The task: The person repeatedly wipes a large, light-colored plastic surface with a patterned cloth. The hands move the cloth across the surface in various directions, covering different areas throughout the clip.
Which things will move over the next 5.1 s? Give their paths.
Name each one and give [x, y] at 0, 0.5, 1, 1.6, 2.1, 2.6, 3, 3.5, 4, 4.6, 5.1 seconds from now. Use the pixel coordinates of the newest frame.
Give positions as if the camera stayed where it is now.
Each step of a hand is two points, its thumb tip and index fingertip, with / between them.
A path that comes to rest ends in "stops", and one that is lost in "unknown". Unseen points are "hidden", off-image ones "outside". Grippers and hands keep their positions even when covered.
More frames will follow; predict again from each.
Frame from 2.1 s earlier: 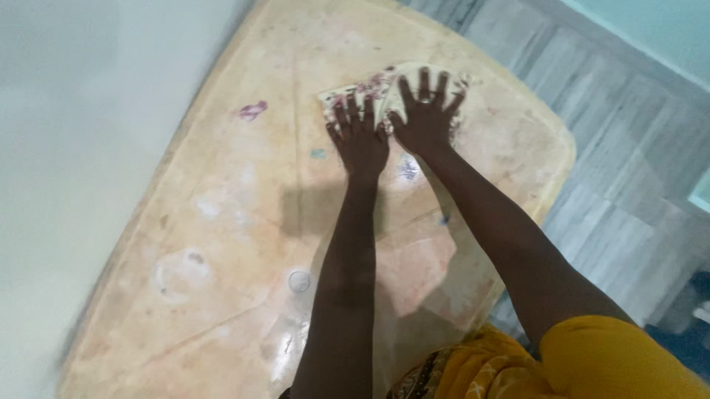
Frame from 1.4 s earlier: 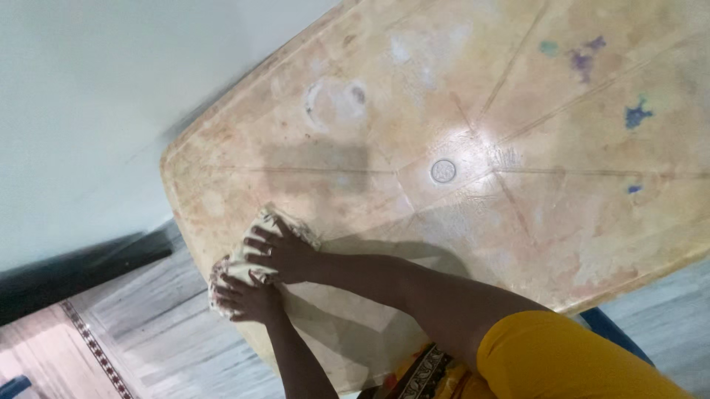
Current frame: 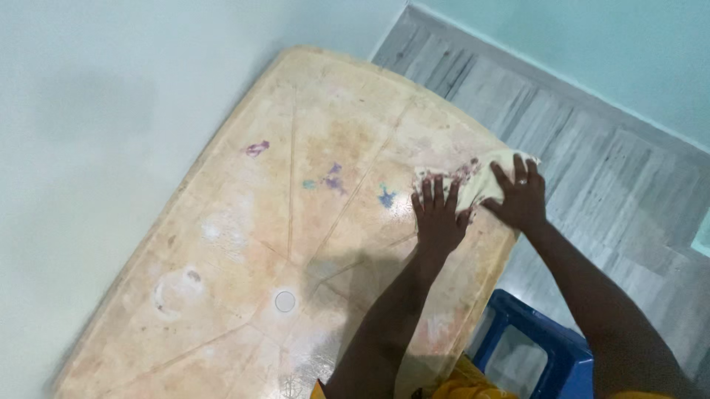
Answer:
cream floral patterned cloth: [475, 183] [321, 366] outside [249, 257] [220, 239] [326, 359] [323, 369] [203, 277] [234, 317] outside [176, 391]
left hand: [469, 211]/[456, 179] [326, 390]/[296, 376] outside [262, 270]/[235, 261] [234, 247]/[205, 244] [346, 370]/[318, 357] [341, 383]/[313, 374] [213, 287]/[187, 283] [248, 326]/[221, 321] outside outside
right hand: [483, 202]/[494, 163] [347, 379]/[324, 350] outside [259, 263]/[239, 247] [230, 246]/[209, 230] [340, 372]/[316, 356] [340, 376]/[315, 362] [214, 281]/[195, 267] [241, 325]/[222, 313] outside [190, 387]/[164, 384]

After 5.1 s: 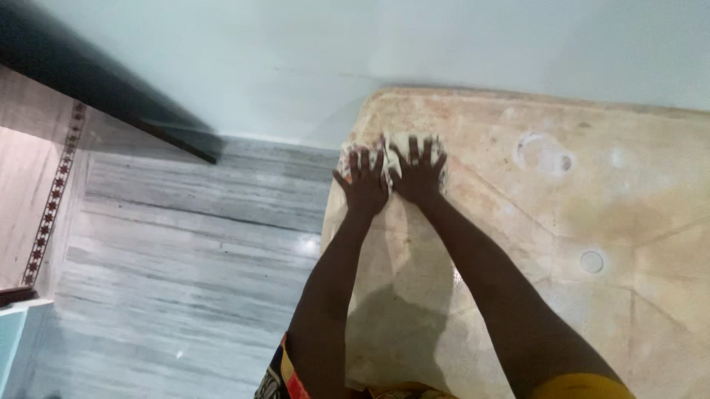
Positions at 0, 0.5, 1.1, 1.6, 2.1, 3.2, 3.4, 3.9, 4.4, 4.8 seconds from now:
cream floral patterned cloth: [389, 158] [368, 119] [361, 281] [386, 380] [558, 397] [385, 309] [386, 313] [609, 374] outside outside
left hand: [386, 175]/[379, 151] [359, 146]/[341, 131] [358, 314]/[356, 305] outside/[374, 384] outside/[558, 382] [380, 334]/[365, 297] [379, 334]/[365, 298] [589, 397]/[609, 360] outside outside
right hand: [390, 169]/[394, 143] [362, 141]/[356, 116] [349, 309]/[350, 287] outside/[383, 371] outside/[569, 383] [388, 337]/[395, 295] [392, 354]/[402, 302] [597, 395]/[625, 369] outside outside

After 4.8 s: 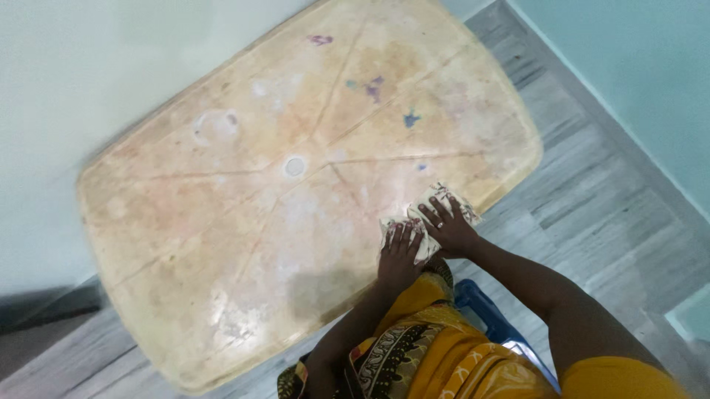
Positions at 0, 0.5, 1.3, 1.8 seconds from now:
cream floral patterned cloth: [425, 225] [264, 350] [389, 96] [499, 136]
left hand: [426, 260]/[420, 230] [272, 363]/[246, 351] [390, 120]/[370, 98] [489, 155]/[488, 124]
right hand: [436, 256]/[424, 218] [299, 371]/[261, 346] [396, 108]/[395, 79] [495, 159]/[506, 136]

